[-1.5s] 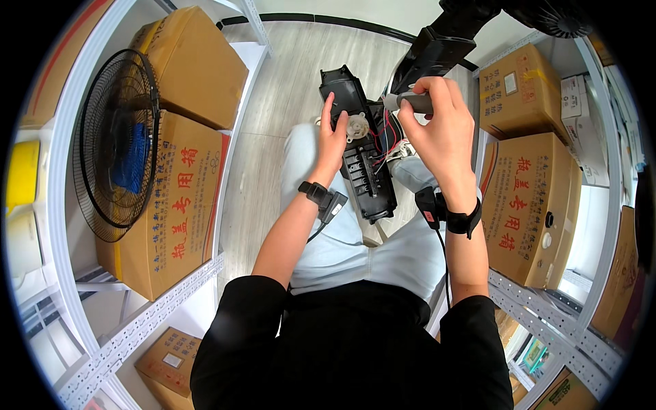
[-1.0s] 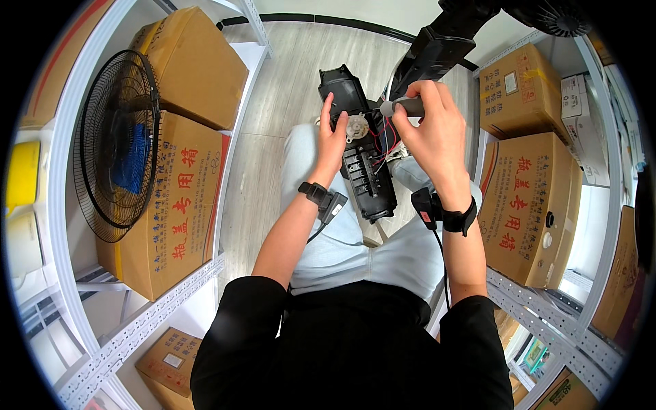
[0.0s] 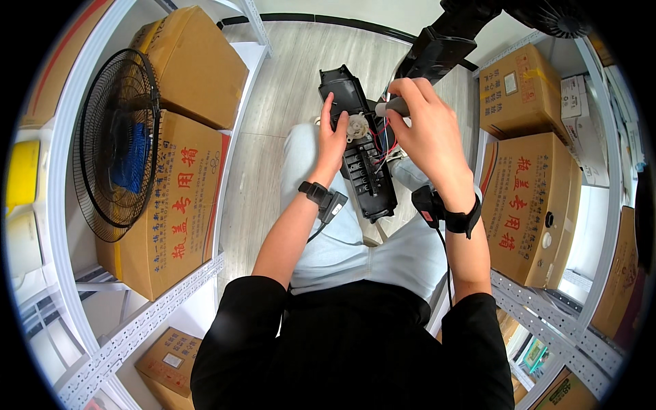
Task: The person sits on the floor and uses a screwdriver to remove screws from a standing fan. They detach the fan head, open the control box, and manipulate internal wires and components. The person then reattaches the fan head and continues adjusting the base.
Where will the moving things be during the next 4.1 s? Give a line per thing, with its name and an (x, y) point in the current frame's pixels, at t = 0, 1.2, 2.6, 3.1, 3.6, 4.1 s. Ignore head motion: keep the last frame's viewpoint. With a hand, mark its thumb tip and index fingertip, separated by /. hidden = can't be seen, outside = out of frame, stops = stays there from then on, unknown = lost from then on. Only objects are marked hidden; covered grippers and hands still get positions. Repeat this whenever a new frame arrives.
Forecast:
gray-handled screwdriver: (391, 107) (418, 119) (404, 154) (402, 153) (388, 148) (386, 147)
right hand: (395, 110)/(398, 93) (429, 123)/(440, 111) (413, 154)/(423, 148) (411, 160)/(416, 151) (392, 147)/(398, 135) (386, 145)/(398, 132)

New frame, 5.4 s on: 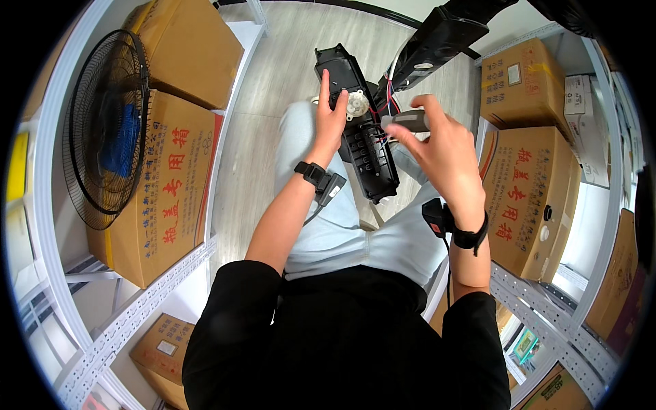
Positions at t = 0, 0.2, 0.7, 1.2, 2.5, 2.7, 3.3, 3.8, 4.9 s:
gray-handled screwdriver: (398, 122) (395, 123) (398, 122) (401, 122) (390, 119) (400, 121) (417, 120) (412, 126) (398, 124)
right hand: (402, 130)/(417, 112) (398, 131)/(411, 114) (402, 121)/(415, 105) (410, 127)/(419, 104) (392, 132)/(404, 113) (395, 122)/(403, 112) (421, 112)/(425, 109) (418, 119)/(421, 115) (403, 122)/(421, 114)

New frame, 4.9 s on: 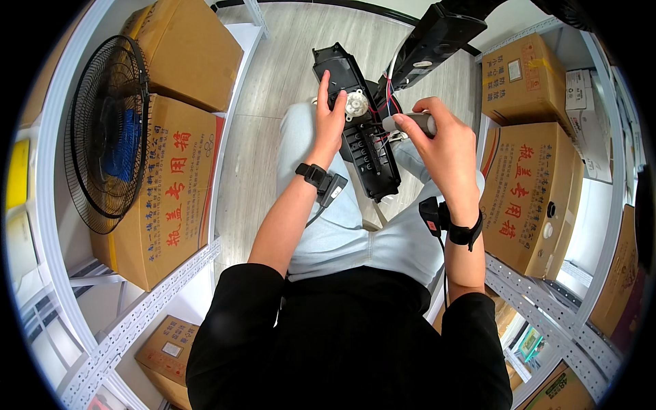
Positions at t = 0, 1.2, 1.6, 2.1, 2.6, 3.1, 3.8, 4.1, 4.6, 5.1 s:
gray-handled screwdriver: (398, 123) (400, 98) (427, 111) (441, 151) (435, 178) (435, 178) (414, 184) (412, 183) (425, 186) (426, 185)
left hand: (345, 93)/(329, 72) (341, 91)/(345, 83) (333, 90)/(337, 83) (324, 87)/(318, 71) (329, 89)/(315, 73) stops
right hand: (402, 121)/(421, 113) (408, 100)/(426, 92) (437, 114)/(456, 108) (451, 154)/(467, 147) (442, 180)/(456, 173) (440, 182)/(453, 173) (413, 192)/(433, 183) (412, 195)/(428, 183) (425, 192)/(445, 183) (428, 190)/(448, 181)

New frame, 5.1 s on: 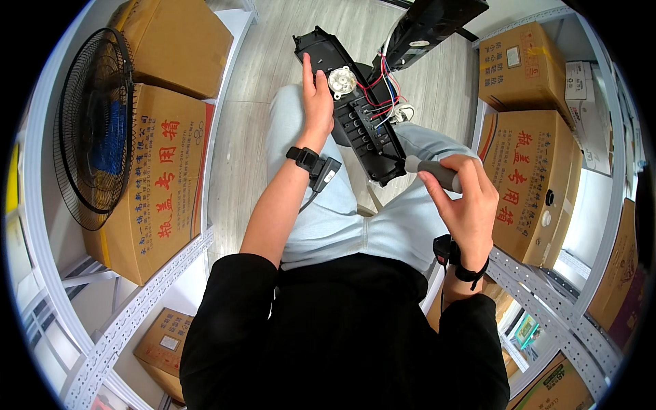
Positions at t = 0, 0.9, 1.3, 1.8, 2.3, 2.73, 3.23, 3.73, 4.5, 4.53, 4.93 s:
gray-handled screwdriver: (424, 168) (422, 168) (416, 169) (406, 165) (411, 161) (410, 159) (417, 155) (418, 162) stops
right hand: (426, 174)/(448, 164) (424, 171)/(447, 164) (416, 168)/(447, 173) (414, 186)/(415, 168) (416, 166)/(424, 152) (416, 164)/(427, 150) (425, 165)/(437, 152) (424, 174)/(433, 158) (428, 169)/(437, 148) (426, 168)/(436, 147) (422, 171)/(432, 152)

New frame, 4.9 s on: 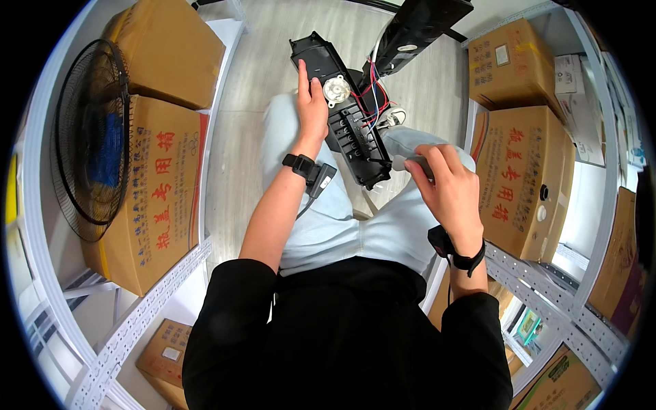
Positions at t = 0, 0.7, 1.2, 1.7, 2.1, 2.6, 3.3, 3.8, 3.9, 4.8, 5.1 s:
gray-handled screwdriver: (409, 164) (410, 159) (436, 137) (385, 86) (402, 88) (436, 115) (366, 103) (344, 88) (360, 74) (344, 137) (344, 137)
black plastic control panel cover: (341, 110) (341, 109) (342, 111) (344, 111) (342, 110) (341, 111) (339, 111) (327, 109) (324, 108) (319, 107) (318, 107)
round white timer mechanism: (336, 90) (336, 90) (336, 91) (339, 94) (336, 94) (333, 92) (334, 92) (329, 95) (341, 77) hidden hidden
black push-button switch block: (355, 133) (354, 133) (354, 135) (356, 140) (355, 138) (355, 136) (355, 137) (344, 136) (341, 135) (336, 123) (336, 122)
left hand: (319, 78)/(302, 60) (316, 77)/(301, 60) (318, 77)/(309, 61) (318, 78)/(323, 70) (315, 79)/(319, 73) (313, 81)/(301, 62) (322, 82)/(300, 62) (312, 82)/(291, 62) (308, 82)/(288, 63) (299, 89)/(275, 66) (302, 91)/(276, 66)
right hand: (415, 173)/(423, 153) (419, 169)/(427, 154) (447, 149)/(466, 142) (395, 94)/(413, 85) (411, 96)/(430, 89) (450, 123)/(471, 114) (359, 112)/(359, 85) (339, 98)/(336, 69) (347, 85)/(348, 56) (347, 146)/(347, 123) (347, 147)/(347, 121)

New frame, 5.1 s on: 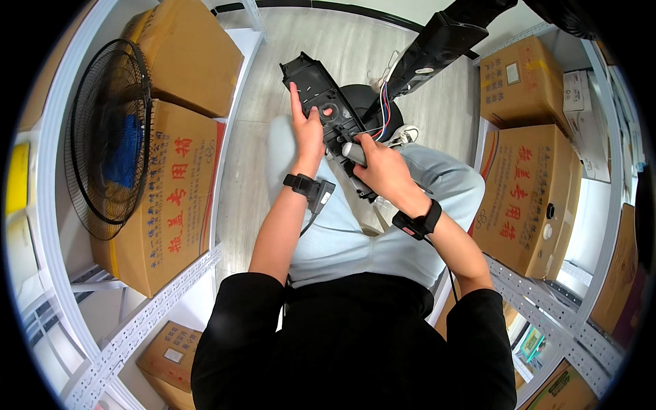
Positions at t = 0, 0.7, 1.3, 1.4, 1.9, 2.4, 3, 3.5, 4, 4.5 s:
gray-handled screwdriver: (358, 155) (380, 123) (392, 169) (405, 177) (496, 259) (536, 226) (533, 196) (529, 216) (449, 120) (428, 96)
black plastic control panel cover: (334, 125) (341, 130) (366, 140) (394, 154) (509, 215) (565, 203) (563, 187) (570, 191) stops
black push-button switch block: (351, 140) (363, 111) hidden hidden hidden hidden hidden hidden hidden hidden
left hand: (319, 108)/(294, 82) (318, 109)/(295, 82) (314, 103)/(291, 83) (294, 97)/(289, 83) (314, 89)/(320, 85) (330, 90)/(337, 85) (314, 93)/(319, 89) (359, 95)/(335, 68) (458, 28)/(462, 6) (464, 45)/(475, 26)
right hand: (361, 165)/(362, 140) (369, 129)/(377, 108) (386, 185)/(383, 163) (399, 192)/(392, 173) (483, 264)/(486, 241) (540, 213)/(539, 216) (543, 183)/(538, 188) (535, 199)/(532, 201) (440, 118)/(446, 107) (410, 89)/(440, 73)

